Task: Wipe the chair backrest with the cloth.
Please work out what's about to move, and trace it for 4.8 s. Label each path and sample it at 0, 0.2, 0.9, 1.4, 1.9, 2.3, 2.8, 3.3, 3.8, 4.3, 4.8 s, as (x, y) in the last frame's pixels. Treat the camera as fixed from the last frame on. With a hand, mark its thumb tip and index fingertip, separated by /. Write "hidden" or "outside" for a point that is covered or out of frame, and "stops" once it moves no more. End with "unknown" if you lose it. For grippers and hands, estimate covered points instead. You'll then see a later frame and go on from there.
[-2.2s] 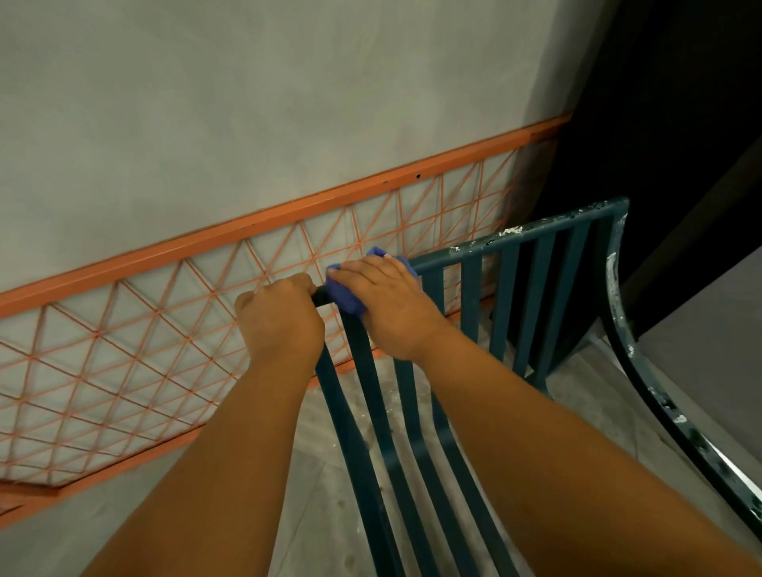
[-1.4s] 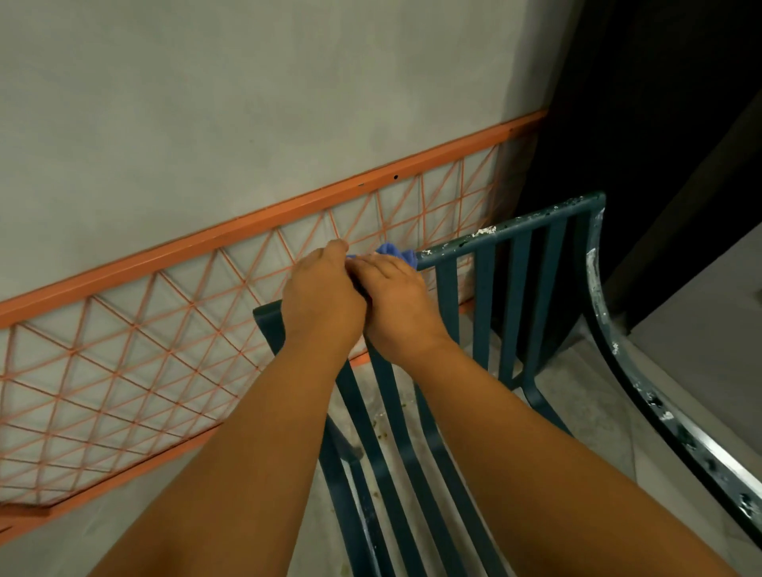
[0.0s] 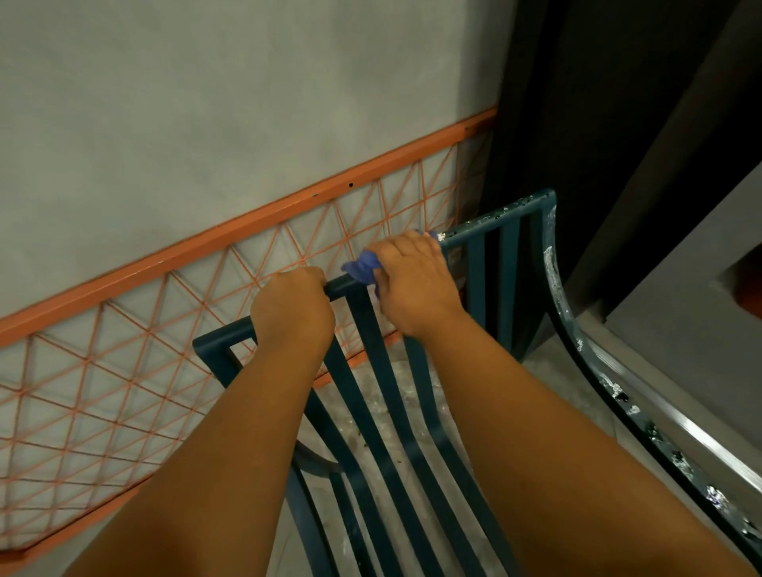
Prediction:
blue cloth: (379, 262) (372, 265) (400, 329) (402, 336) (428, 295) (460, 297) (421, 250) (448, 237) (472, 226) (477, 226) (469, 229)
left hand: (311, 288)/(316, 281) (310, 286)/(316, 283) (305, 291)/(315, 282) (303, 293)/(317, 282) (305, 292)/(316, 284) (348, 283)/(336, 275) (366, 261)/(368, 263) (367, 264)/(370, 261) stops
right hand: (381, 271)/(371, 251) (357, 304)/(339, 270) (398, 337)/(412, 305) (415, 329)/(420, 316) (429, 297)/(453, 278) (482, 291)/(491, 281) (393, 260)/(391, 239) (431, 231)/(429, 230) (456, 211)/(460, 213) (461, 214)/(463, 214) (454, 224)/(450, 218)

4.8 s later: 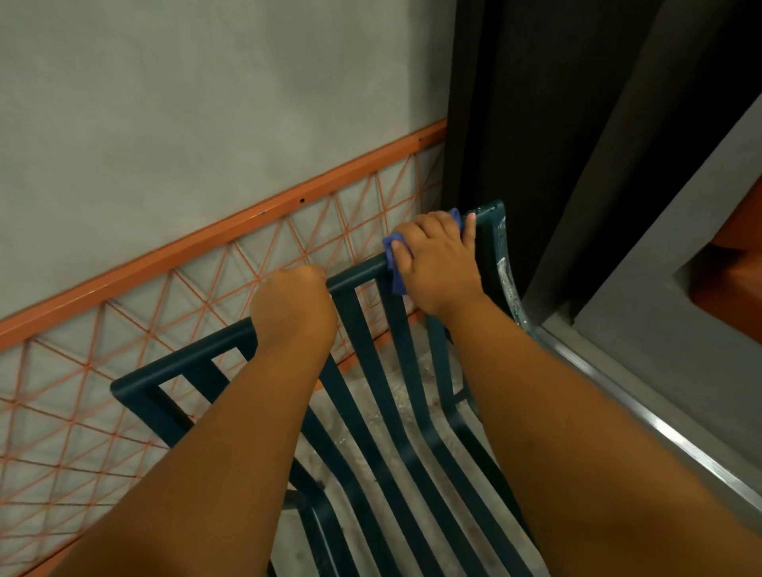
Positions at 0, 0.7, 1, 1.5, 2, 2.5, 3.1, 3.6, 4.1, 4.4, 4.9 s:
blue cloth: (417, 245) (379, 282) (376, 254) (391, 257) (420, 280) (417, 285) (433, 228) (491, 205) (468, 226) (485, 224) (489, 208)
left hand: (303, 289)/(313, 283) (309, 289)/(315, 281) (306, 283)/(316, 289) (306, 287)/(314, 287) (306, 288)/(315, 284) (304, 293)/(311, 289) (365, 266)/(361, 258) (361, 264)/(364, 256) stops
right hand: (399, 240)/(397, 233) (346, 257)/(370, 267) (332, 264)/(345, 270) (364, 270)/(361, 257) (403, 301)/(435, 264) (423, 289)/(441, 263) (430, 252)/(422, 215) (445, 213)/(446, 212) (424, 218)/(438, 235) (447, 206)/(462, 218) (427, 214)/(440, 227)

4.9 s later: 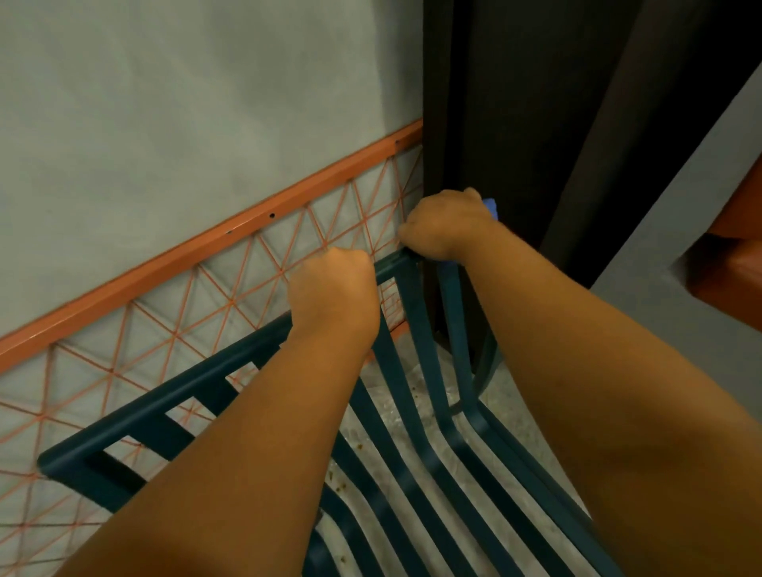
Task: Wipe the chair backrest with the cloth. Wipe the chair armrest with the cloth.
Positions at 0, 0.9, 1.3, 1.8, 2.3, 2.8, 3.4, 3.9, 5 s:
blue cloth: (474, 215) (475, 211) (471, 227) (469, 225) (483, 287) (477, 254) (460, 214) (485, 255) (498, 326)
left hand: (332, 287)/(343, 281) (337, 290)/(343, 281) (338, 286)/(348, 279) (344, 285)/(349, 280) (344, 286)/(347, 283) (345, 286)/(343, 279) (342, 289)/(338, 280) (388, 259)/(386, 247) (382, 261)/(385, 250)
right hand: (406, 225)/(422, 238) (463, 224)/(479, 186) (477, 239)/(502, 202) (471, 230)/(492, 191) (478, 280)/(493, 261) (466, 272)/(491, 238) (451, 218)/(451, 197) (488, 254)/(503, 230) (503, 351)/(527, 307)

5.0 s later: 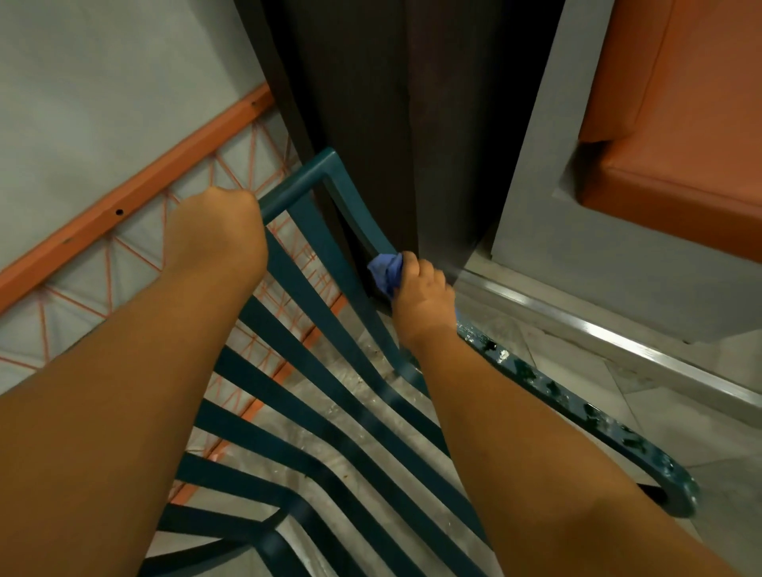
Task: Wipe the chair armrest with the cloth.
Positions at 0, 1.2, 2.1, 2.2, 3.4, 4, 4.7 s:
blue cloth: (389, 274) (385, 255) (436, 302) (432, 310) (463, 319) (472, 337) (448, 316)
left hand: (223, 231)/(227, 218) (344, 261)/(366, 190) (368, 299)/(402, 253) (369, 298)/(404, 254) (370, 315)/(406, 257) (381, 313)/(409, 259) (394, 368)/(398, 303)
right hand: (399, 298)/(412, 248) (394, 284)/(398, 236) (432, 332)/(443, 295) (430, 324)/(440, 301) (438, 347)/(434, 289) (480, 362)/(483, 328) (448, 332)/(445, 304)

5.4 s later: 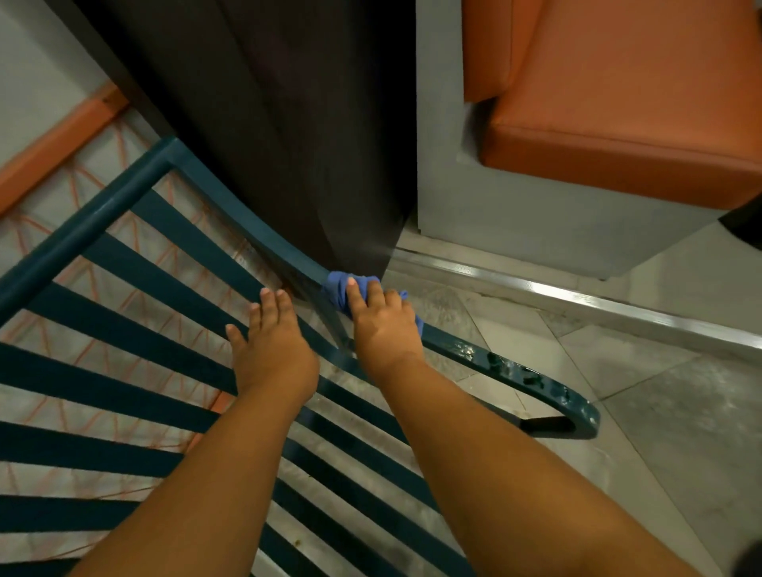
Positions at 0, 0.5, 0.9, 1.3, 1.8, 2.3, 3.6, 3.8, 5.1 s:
blue cloth: (363, 296) (419, 331) (423, 334) (452, 345) (469, 353) (505, 367) (566, 415) (539, 400) (586, 389)
left hand: (292, 341)/(274, 280) (331, 353)/(334, 282) (364, 351)/(395, 291) (365, 343)/(396, 300) (378, 350)/(397, 300) (443, 354)/(450, 303) (449, 380)/(454, 315) (443, 381)/(458, 313) (536, 364)/(516, 311)
right hand: (366, 335)/(356, 273) (435, 355)/(433, 317) (430, 348)/(425, 302) (438, 362)/(434, 315) (448, 363)/(448, 321) (474, 361)/(479, 334) (552, 365)/(540, 389) (505, 345)/(508, 365) (601, 389)/(599, 363)

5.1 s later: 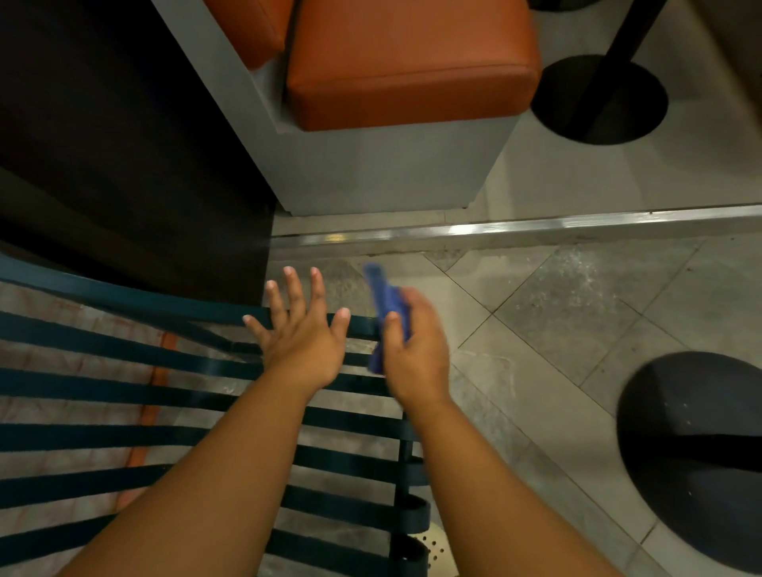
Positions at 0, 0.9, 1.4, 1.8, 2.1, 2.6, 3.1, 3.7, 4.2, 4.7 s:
blue cloth: (388, 314) (402, 345) (398, 341) (403, 329) (416, 355) (419, 358) (408, 324) (422, 365) (413, 327) (368, 384)
left hand: (344, 307)/(314, 264) (353, 305)/(331, 268) (355, 306)/(331, 268) (354, 304)/(330, 266) (354, 304)/(331, 267) (354, 305)/(331, 268) (353, 306)/(331, 268) (354, 305)/(334, 268) (352, 305)/(334, 268) (328, 324)/(304, 275)
right hand: (395, 310)/(397, 286) (376, 310)/(380, 333) (396, 308)/(384, 326) (414, 312)/(398, 321) (431, 332)/(412, 334) (421, 335)/(405, 332) (403, 318)/(393, 315) (417, 336)/(414, 350) (407, 325)/(410, 319) (402, 363)/(383, 348)

